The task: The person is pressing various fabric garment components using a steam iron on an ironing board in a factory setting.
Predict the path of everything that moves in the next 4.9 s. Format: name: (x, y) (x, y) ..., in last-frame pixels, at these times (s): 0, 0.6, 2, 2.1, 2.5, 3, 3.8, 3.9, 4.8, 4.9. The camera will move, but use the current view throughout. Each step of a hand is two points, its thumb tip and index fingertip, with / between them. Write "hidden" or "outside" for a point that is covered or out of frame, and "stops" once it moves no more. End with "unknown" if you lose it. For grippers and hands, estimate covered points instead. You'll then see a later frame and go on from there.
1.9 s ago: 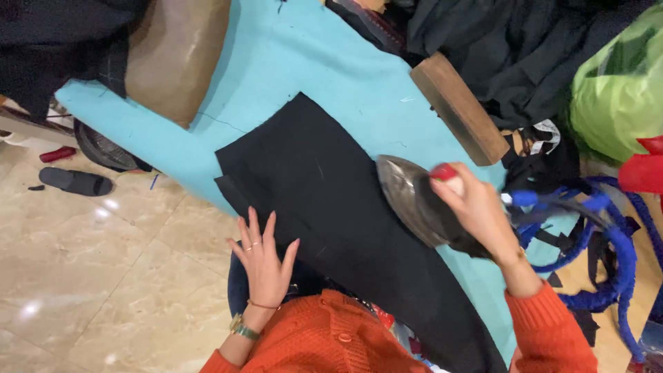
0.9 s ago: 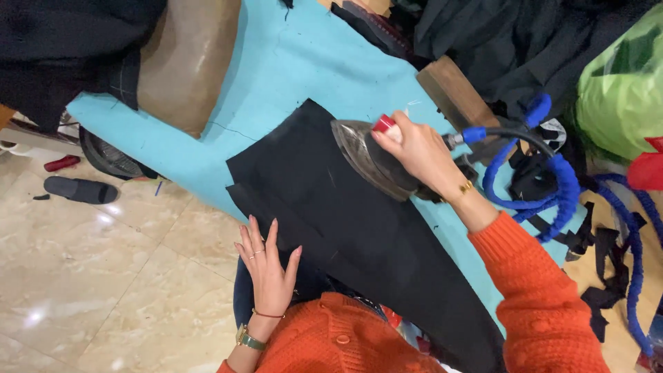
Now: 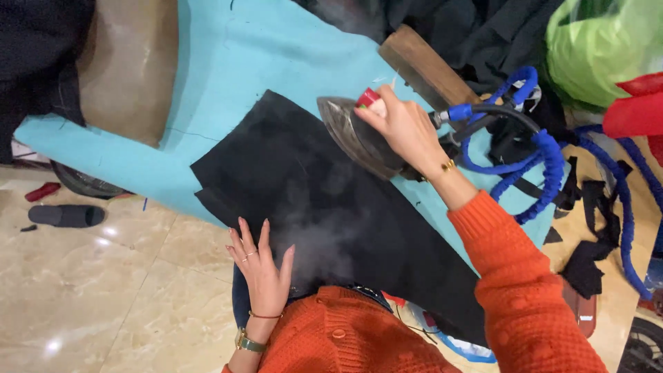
steam iron with red handle: (375, 138) (472, 177) (483, 195) stops
black trousers piece: (331, 212) (331, 212) (348, 213) (349, 211) (353, 215) (356, 221) (311, 175) (320, 179) (274, 177) (272, 173)
brown tailor's pressing ham: (128, 64) (128, 64) (128, 64) (128, 64) (128, 64) (128, 64) (128, 64) (128, 64) (132, 23) (134, 25)
left hand: (291, 247)/(267, 221) (295, 241)/(274, 212) (213, 193)/(209, 181) (211, 198)/(206, 187) (252, 210)/(248, 198) (320, 213)/(331, 207) outside (219, 60)/(213, 38) (116, 87)/(121, 113) (123, 84)/(125, 106)
right hand: (359, 112)/(378, 103) (471, 148)/(486, 150) (317, 265)/(323, 238) (314, 263)/(318, 238) (304, 267)/(306, 240) (392, 255)/(396, 236) (485, 301)/(479, 288) (492, 300)/(491, 288) (211, 75)/(170, 15) (211, 79)/(192, 38)

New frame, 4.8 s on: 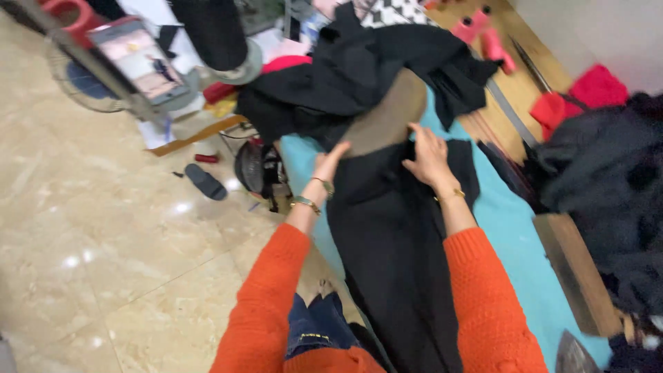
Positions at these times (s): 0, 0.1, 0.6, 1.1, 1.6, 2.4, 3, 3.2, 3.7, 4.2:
black trousers piece: (399, 254) (399, 250) (465, 303) outside outside outside outside outside outside (451, 307)
brown tailor's pressing ham: (388, 116) (388, 117) (385, 153) (437, 258) stops
left hand: (358, 142)/(333, 152) (362, 142)/(338, 150) (358, 171)/(352, 161) (407, 285)/(398, 249) outside/(454, 371) outside outside/(430, 354) (419, 337)/(423, 326) outside (409, 229)/(401, 214)
right hand: (405, 164)/(410, 122) (404, 166)/(411, 139) (568, 322)/(566, 295) outside outside outside outside outside outside (512, 244)/(520, 230)

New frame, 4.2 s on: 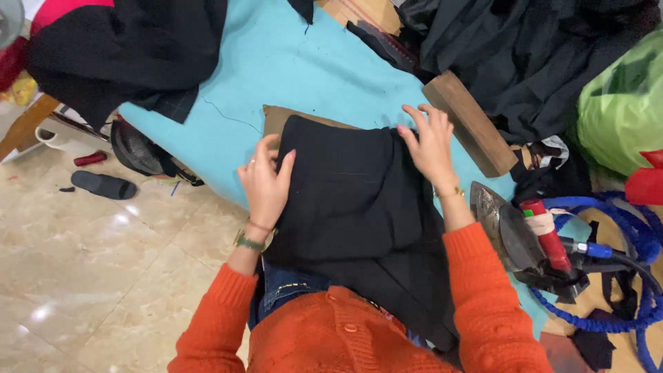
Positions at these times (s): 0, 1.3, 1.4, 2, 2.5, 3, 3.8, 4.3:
left hand: (292, 152)/(277, 140) (364, 220)/(362, 176) (371, 221)/(370, 178) (334, 217)/(323, 180) (352, 209)/(343, 179) (370, 209)/(365, 172) (364, 172)/(356, 173) (346, 199)/(334, 151)
right hand: (401, 127)/(405, 110) (364, 197)/(375, 163) (372, 198)/(384, 162) (373, 180)/(369, 161) (357, 201)/(372, 154) (370, 194)/(385, 152) (370, 195)/(385, 151) (367, 202)/(385, 150)

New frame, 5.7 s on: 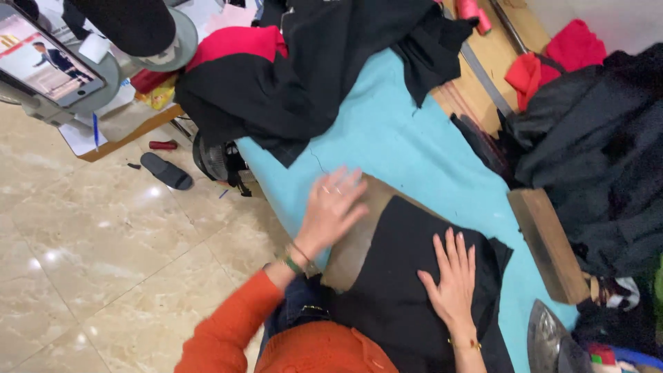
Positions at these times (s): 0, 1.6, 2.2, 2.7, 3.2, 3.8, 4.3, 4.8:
blue and white floral cloth: hidden outside (260, 1) outside (412, 99) (413, 236) (446, 246) (438, 286)
left hand: (365, 205)/(364, 179) (260, 7)/outside (264, 7)/(252, 10) outside (461, 175)/(445, 184) (397, 268)/(400, 257) (392, 244)/(395, 249) (470, 306)/(487, 284)
right hand: (420, 270)/(435, 236) (443, 264)/(441, 247) unknown

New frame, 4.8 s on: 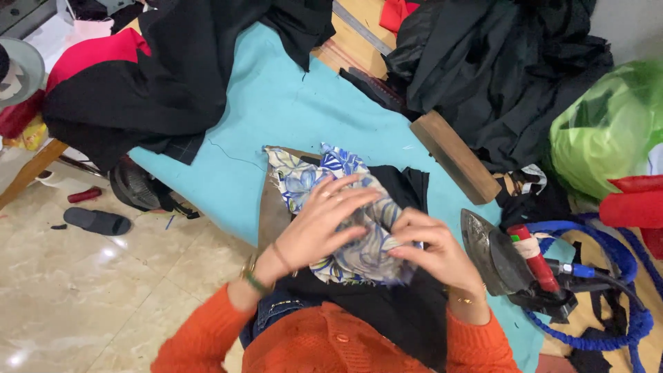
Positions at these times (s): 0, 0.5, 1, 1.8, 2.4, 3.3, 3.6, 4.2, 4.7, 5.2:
steam iron with red handle: (511, 259) (511, 259) (511, 259) (511, 259) (511, 259) (511, 259) (511, 259) (511, 259) (504, 253) (390, 218)
blue and white floral cloth: (337, 218) (346, 176) (373, 127) (321, 154) (330, 197) (317, 192) stops
left hand: (364, 224)/(372, 199) (338, 141)/(335, 134) (221, 66)/(202, 87) (188, 163)/(196, 159) (210, 255)/(214, 239) (352, 261)/(345, 213) (369, 253)/(360, 214) (360, 257)/(371, 226) (351, 266)/(366, 248) (351, 273)/(362, 253)
right hand: (389, 250)/(389, 247) (456, 160)/(467, 162) (519, 135)/(508, 129) (442, 162)/(443, 163) (424, 239)/(424, 233) (363, 238)/(358, 214) (361, 240)/(358, 214) (439, 244)/(449, 222) (502, 241)/(515, 226) (378, 221)/(387, 201)

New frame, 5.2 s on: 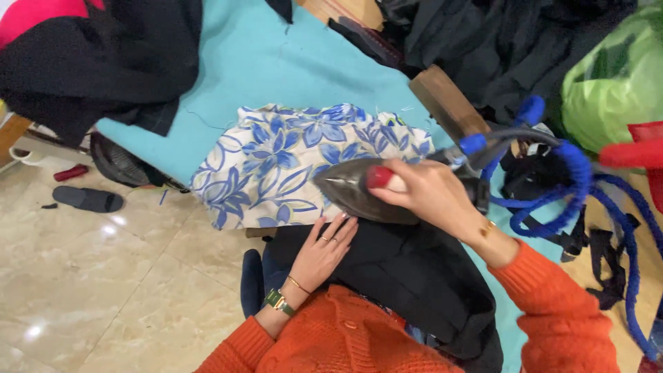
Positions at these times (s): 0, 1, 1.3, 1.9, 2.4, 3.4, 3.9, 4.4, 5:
steam iron with red handle: (388, 190) (400, 197) (317, 192) (405, 199) (345, 192) (315, 161) (403, 194) (342, 193) (424, 193)
left hand: (349, 245)/(359, 225) (345, 249)/(354, 235) (346, 271)/(356, 268) (340, 272)/(349, 271) (334, 272)/(344, 269) (335, 269)/(340, 262) (328, 258)/(337, 255) (283, 230)/(288, 223) (301, 225)/(302, 214)
right hand: (376, 192)/(385, 169) (397, 201)/(402, 171) (292, 192)/(304, 160) (404, 202)/(418, 184) (333, 205)/(342, 168) (296, 151)/(324, 136) (406, 197)/(421, 182) (325, 207)/(344, 174) (418, 194)/(424, 176)

